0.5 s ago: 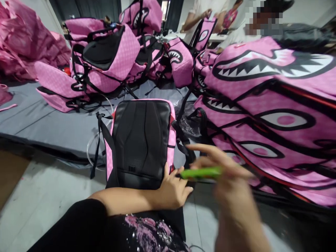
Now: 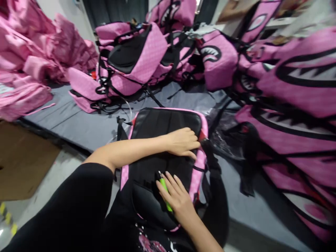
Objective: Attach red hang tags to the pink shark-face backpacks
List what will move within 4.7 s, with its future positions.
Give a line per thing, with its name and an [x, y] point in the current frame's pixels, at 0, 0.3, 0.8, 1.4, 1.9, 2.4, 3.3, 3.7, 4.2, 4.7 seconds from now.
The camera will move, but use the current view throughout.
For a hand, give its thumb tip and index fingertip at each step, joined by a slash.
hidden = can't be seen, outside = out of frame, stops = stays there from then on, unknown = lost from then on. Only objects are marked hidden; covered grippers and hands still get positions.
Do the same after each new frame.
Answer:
pink shark-face backpack: [163, 165] [172, 159] [157, 159] [156, 146] [157, 145] [156, 141] [156, 142] [157, 144] [170, 164] [183, 192]
green pen-shaped tool: [165, 193] [175, 206] [233, 190] [217, 177] [218, 178] [216, 176] [217, 173] [217, 174] [271, 228] [203, 196]
left hand: [196, 156]/[191, 145] [201, 172]/[189, 163] [181, 160]/[182, 149] [184, 162]/[182, 160] [181, 159]/[181, 161] [182, 160]/[181, 161] [180, 160]/[182, 162] [185, 160]/[180, 159] [204, 189]/[197, 178] [179, 143]/[196, 125]
right hand: [168, 191]/[158, 181] [183, 206]/[166, 200] [209, 173]/[210, 174] [196, 165]/[197, 166] [196, 165]/[197, 166] [194, 165]/[196, 165] [195, 164]/[196, 165] [196, 167]/[196, 168] [225, 202]/[220, 179] [188, 181]/[187, 171]

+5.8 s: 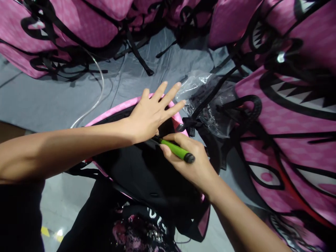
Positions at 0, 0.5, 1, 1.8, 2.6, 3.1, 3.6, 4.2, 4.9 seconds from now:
pink shark-face backpack: [150, 168] [147, 163] [145, 160] [144, 157] [143, 158] [139, 154] [139, 154] [138, 154] [145, 163]
left hand: [160, 125]/[184, 100] [162, 124]/[183, 101] [168, 125]/[195, 107] [168, 124]/[191, 108] [166, 125]/[190, 110] [166, 126]/[190, 111] [166, 127]/[191, 112] [165, 126]/[193, 112] [148, 125]/[184, 89]
right hand: [163, 148]/[162, 143] [166, 150]/[161, 143] [169, 152]/[166, 143] [168, 149]/[164, 145] [169, 150]/[166, 144] [168, 147]/[167, 144] [167, 147]/[167, 143] [168, 148]/[168, 143] [164, 148]/[164, 143]

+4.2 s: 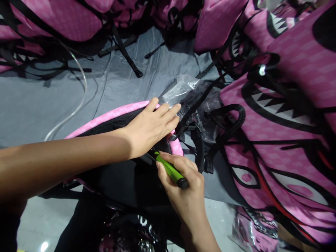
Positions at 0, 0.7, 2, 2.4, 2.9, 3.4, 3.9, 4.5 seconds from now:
pink shark-face backpack: [126, 172] [135, 182] [138, 189] [127, 172] [124, 170] [127, 166] [128, 164] [125, 168]
green pen-shaped tool: [171, 170] [164, 168] [163, 168] [149, 149] [152, 153] [153, 156] [152, 156] [150, 156]
left hand: [155, 137]/[183, 122] [137, 136]/[174, 99] [133, 127]/[155, 96] [132, 119]/[156, 96] [131, 120]/[156, 97] [136, 126]/[155, 96] [137, 125]/[156, 96] [133, 120]/[155, 97]
right hand: [159, 163]/[159, 157] [155, 164]/[155, 158] [154, 164]/[152, 155] [140, 149]/[141, 140] [142, 152]/[141, 144] [143, 152]/[140, 144] [142, 147]/[144, 143] [141, 149]/[142, 142]

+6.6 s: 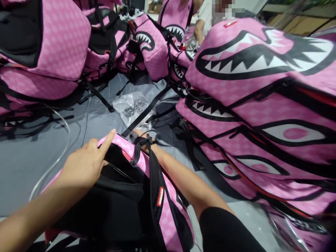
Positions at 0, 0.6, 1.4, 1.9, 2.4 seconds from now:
pink shark-face backpack: [118, 200] [118, 195] [114, 206] [90, 233] [99, 228]
green pen-shaped tool: hidden hidden [194, 141] [159, 224] [154, 185]
black printed tag card: hidden hidden [174, 140] [126, 184] [124, 171]
left hand: [103, 156]/[111, 132] [107, 155]/[115, 132] [110, 158]/[117, 127] [104, 179]/[112, 175] [101, 182]/[100, 171]
right hand: [140, 133]/[140, 130] [146, 127]/[145, 128] [174, 140]/[177, 140] [150, 190]/[132, 193] [135, 177]/[134, 178]

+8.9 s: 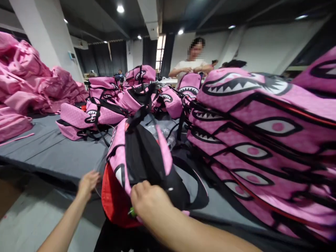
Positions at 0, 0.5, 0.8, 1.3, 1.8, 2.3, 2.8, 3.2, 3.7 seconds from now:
pink shark-face backpack: [144, 172] [136, 181] [116, 177] [143, 167] [141, 166] [129, 160] stops
green pen-shaped tool: [132, 211] [170, 189] [164, 208] [163, 188] [168, 184] [175, 171] [172, 170] stops
left hand: [86, 166]/[87, 164] [133, 212]/[138, 199] [134, 205]/[141, 201] [158, 170]/[152, 166] [152, 166]/[149, 160] [155, 169]/[154, 167] stops
right hand: [139, 208]/[136, 205] [169, 182]/[164, 176] [160, 212]/[158, 193] [156, 184]/[162, 174] [166, 179]/[168, 175] [164, 166]/[164, 170] [162, 166]/[162, 169] stops

